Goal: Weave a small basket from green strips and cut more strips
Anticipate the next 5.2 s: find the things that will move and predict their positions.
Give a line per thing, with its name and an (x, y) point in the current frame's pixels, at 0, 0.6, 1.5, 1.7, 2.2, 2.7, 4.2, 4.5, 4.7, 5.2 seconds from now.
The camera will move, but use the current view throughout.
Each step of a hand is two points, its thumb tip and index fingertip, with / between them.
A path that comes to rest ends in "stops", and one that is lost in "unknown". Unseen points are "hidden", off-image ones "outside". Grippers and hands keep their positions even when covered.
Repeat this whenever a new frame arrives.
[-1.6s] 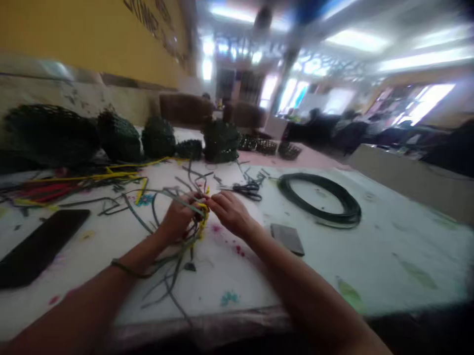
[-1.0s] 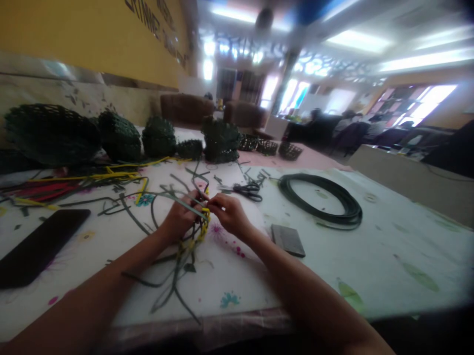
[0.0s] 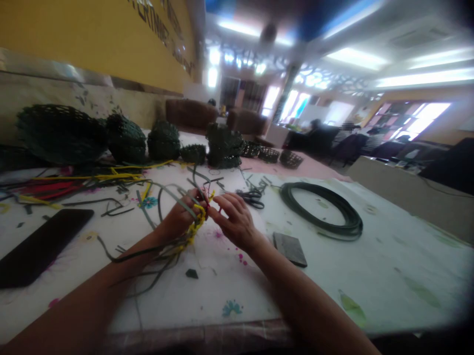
green strip lattice basket base with yellow and red ties: (191, 225) (197, 233) (195, 232) (195, 231) (191, 227) (196, 228) (189, 226) (185, 225) (178, 226) (190, 227)
left hand: (209, 204)/(207, 204) (209, 206)/(208, 205) (207, 207)/(205, 206) (208, 210)/(207, 209) (208, 210)/(205, 207) (209, 213)/(210, 208) (195, 210)/(203, 208) (110, 181)/(110, 176) (129, 211)/(129, 208) (158, 237)/(164, 238)
right hand: (212, 213)/(206, 213) (219, 205)/(214, 210) (208, 216)/(209, 220) (207, 214)/(211, 221) (213, 211)/(204, 209) (212, 211)/(211, 220) (213, 215)/(211, 212) (212, 220)/(207, 210) (206, 223)/(202, 216) (216, 205)/(215, 203)

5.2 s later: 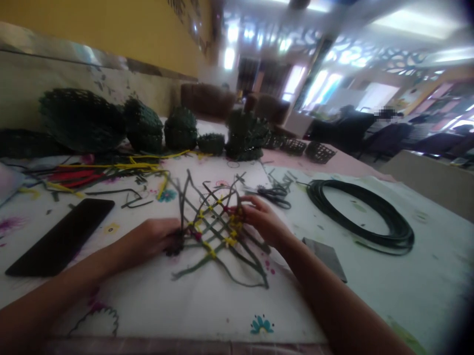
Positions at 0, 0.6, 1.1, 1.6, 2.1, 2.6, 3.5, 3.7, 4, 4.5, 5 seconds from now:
green strip lattice basket base with yellow and red ties: (213, 227) (220, 226) (216, 224) (213, 226) (212, 224) (210, 218) stops
left hand: (179, 235)/(184, 236) (185, 239)/(195, 243) (182, 245)/(188, 252) (184, 250)/(192, 248) (186, 247)/(194, 245) (186, 244)/(192, 245) (183, 250)/(193, 247) (185, 251)/(193, 247) (194, 268)/(192, 262) (190, 265)/(196, 267) (82, 197)/(90, 195)
right hand: (242, 205)/(239, 202) (239, 212)/(236, 212) (240, 207)/(237, 207) (247, 200)/(244, 196) (246, 226)/(231, 226) (211, 252)/(204, 241) (215, 242)/(203, 242) (215, 242)/(204, 247) (216, 243)/(207, 249) (215, 243)/(204, 248) (214, 243)/(203, 248)

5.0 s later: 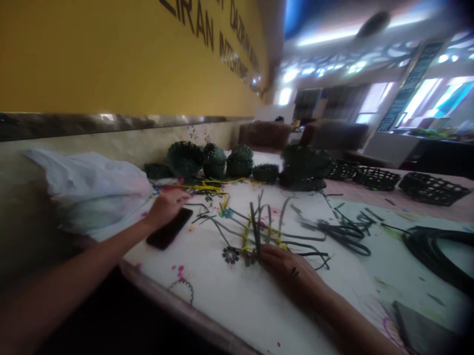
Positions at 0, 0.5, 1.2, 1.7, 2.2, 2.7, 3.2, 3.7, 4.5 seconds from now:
green strip lattice basket base with yellow and red ties: (263, 238) (261, 234) (264, 235) (266, 240) (278, 241) (278, 241) (263, 237) (263, 237) (265, 229)
short yellow tie: hidden hidden (188, 171) (193, 158) (295, 236) (305, 230) (303, 229) (304, 228) (280, 245)
left hand: (186, 203)/(188, 203) (160, 196)/(158, 200) (188, 173)/(186, 175) (194, 156)/(191, 151) (297, 240)/(298, 237) (242, 224)/(241, 222) (259, 266)/(266, 258) (261, 260)/(272, 252) (265, 242)/(266, 235)
right hand: (267, 261)/(256, 263) (266, 260)/(254, 258) (270, 261)/(257, 257) (295, 242)/(282, 237) (291, 246)/(285, 246) (307, 233)/(308, 241) (302, 231)/(305, 242) (303, 230)/(303, 239) (278, 244)/(284, 256)

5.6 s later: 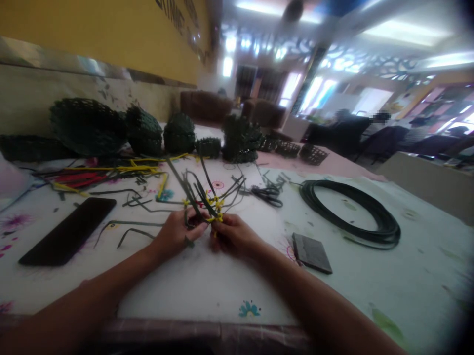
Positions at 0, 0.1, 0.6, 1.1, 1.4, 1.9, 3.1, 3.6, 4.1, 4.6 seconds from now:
short yellow tie: (213, 223) (213, 223) (212, 226) (212, 224) (213, 226) (212, 223) (213, 217) (214, 221) (212, 217) (218, 214)
left hand: (205, 224)/(207, 219) (205, 224)/(207, 221) (209, 221)/(208, 224) (208, 230)/(212, 225) (209, 230)/(213, 228) (209, 227)/(214, 219) (208, 217)/(209, 216) (210, 220)/(210, 220) stops
right hand: (212, 221)/(216, 232) (211, 221)/(215, 231) (209, 223)/(215, 237) (210, 224)/(214, 236) (214, 227)/(217, 236) (216, 229)/(221, 237) (216, 220)/(211, 222) (219, 217)/(214, 225) (213, 226)/(210, 225) (215, 218)/(219, 225)

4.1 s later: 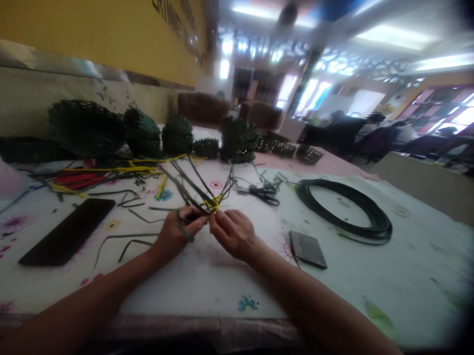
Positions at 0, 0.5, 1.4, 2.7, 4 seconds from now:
green strip lattice basket base with yellow and red ties: (202, 206) (202, 203) (196, 203) (190, 216) (191, 216)
left hand: (207, 219)/(209, 219) (205, 219)/(207, 220) (203, 217)/(205, 216) (175, 243)/(182, 239) (176, 232)/(180, 216)
right hand: (212, 224)/(209, 223) (213, 216)/(218, 223) (212, 218)/(205, 217) (212, 231)/(203, 233) (213, 236)/(209, 239)

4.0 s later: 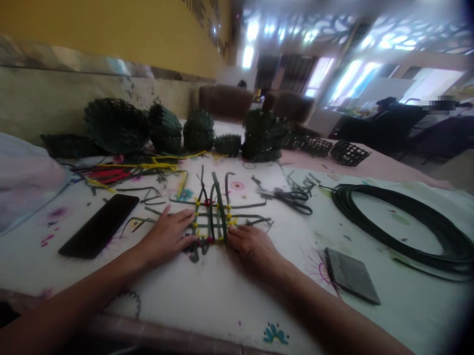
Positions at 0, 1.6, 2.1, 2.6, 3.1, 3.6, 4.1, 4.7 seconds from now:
left hand: (196, 235)/(199, 218) (195, 235)/(195, 225) (196, 235)/(197, 225) (194, 234)/(197, 226) (191, 216)/(195, 216) stops

